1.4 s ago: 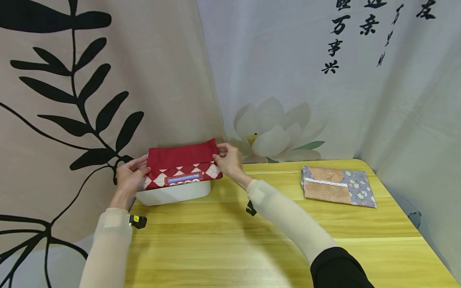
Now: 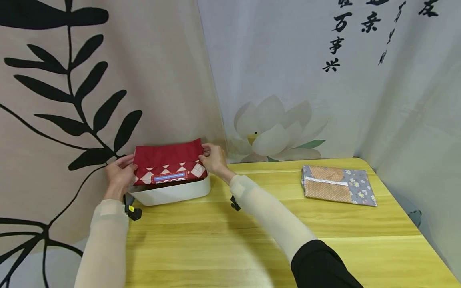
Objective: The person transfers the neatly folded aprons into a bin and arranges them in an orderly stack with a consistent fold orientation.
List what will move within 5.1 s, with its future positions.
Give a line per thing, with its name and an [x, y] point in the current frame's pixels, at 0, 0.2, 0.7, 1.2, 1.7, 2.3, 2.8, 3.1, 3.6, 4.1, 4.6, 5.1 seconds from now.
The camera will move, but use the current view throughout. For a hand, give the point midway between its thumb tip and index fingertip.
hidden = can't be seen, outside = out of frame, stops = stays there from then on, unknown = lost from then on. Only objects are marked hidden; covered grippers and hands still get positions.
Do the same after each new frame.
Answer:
red folded apron with diamond pattern: [169, 163] [169, 163] [176, 176] stops
left hand: [132, 159] [131, 160] [129, 158] [137, 156] [151, 156] [170, 157] [182, 162] [190, 165] [206, 167] [229, 169] [248, 173] [267, 174]
right hand: [197, 150] [196, 151] [194, 152] [193, 152] [194, 153] [205, 156] [212, 160] [219, 162] [234, 165] [256, 169] [278, 174] [296, 178]

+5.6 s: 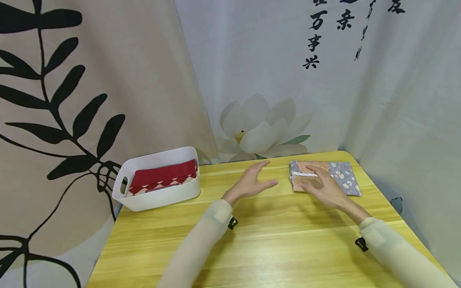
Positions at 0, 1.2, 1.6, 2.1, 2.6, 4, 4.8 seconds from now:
peach and blue floral folded apron: [325, 178] [325, 178] [325, 178] [324, 178] [324, 179] [310, 184] [294, 177]
left hand: [269, 171] [285, 173] [289, 176] [293, 175] [294, 177] [274, 178] [259, 173]
right hand: [300, 175] [335, 171] [341, 171] [343, 172] [345, 176] [333, 178] [320, 172]

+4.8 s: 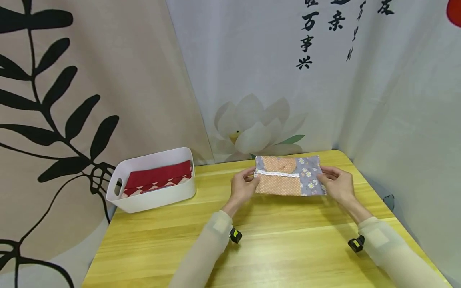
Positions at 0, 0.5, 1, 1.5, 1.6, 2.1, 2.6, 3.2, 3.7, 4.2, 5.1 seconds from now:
peach and blue floral folded apron: [289, 176] [277, 172] [264, 169] [250, 166] [247, 166] [233, 166] [219, 167] [201, 167] [188, 166] [180, 163] [163, 162]
left hand: [254, 173] [242, 170] [228, 168] [214, 167] [211, 168] [196, 170] [184, 170] [164, 172] [152, 172] [143, 170] [126, 167]
right hand: [314, 171] [303, 167] [290, 164] [276, 161] [273, 161] [258, 160] [245, 159] [226, 158] [213, 156] [205, 153] [189, 152]

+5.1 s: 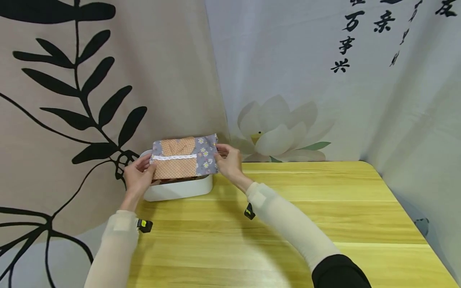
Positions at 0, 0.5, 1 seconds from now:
peach and blue floral folded apron: [184, 157] [176, 158] [174, 158]
right hand: [210, 150] [201, 152] [199, 152]

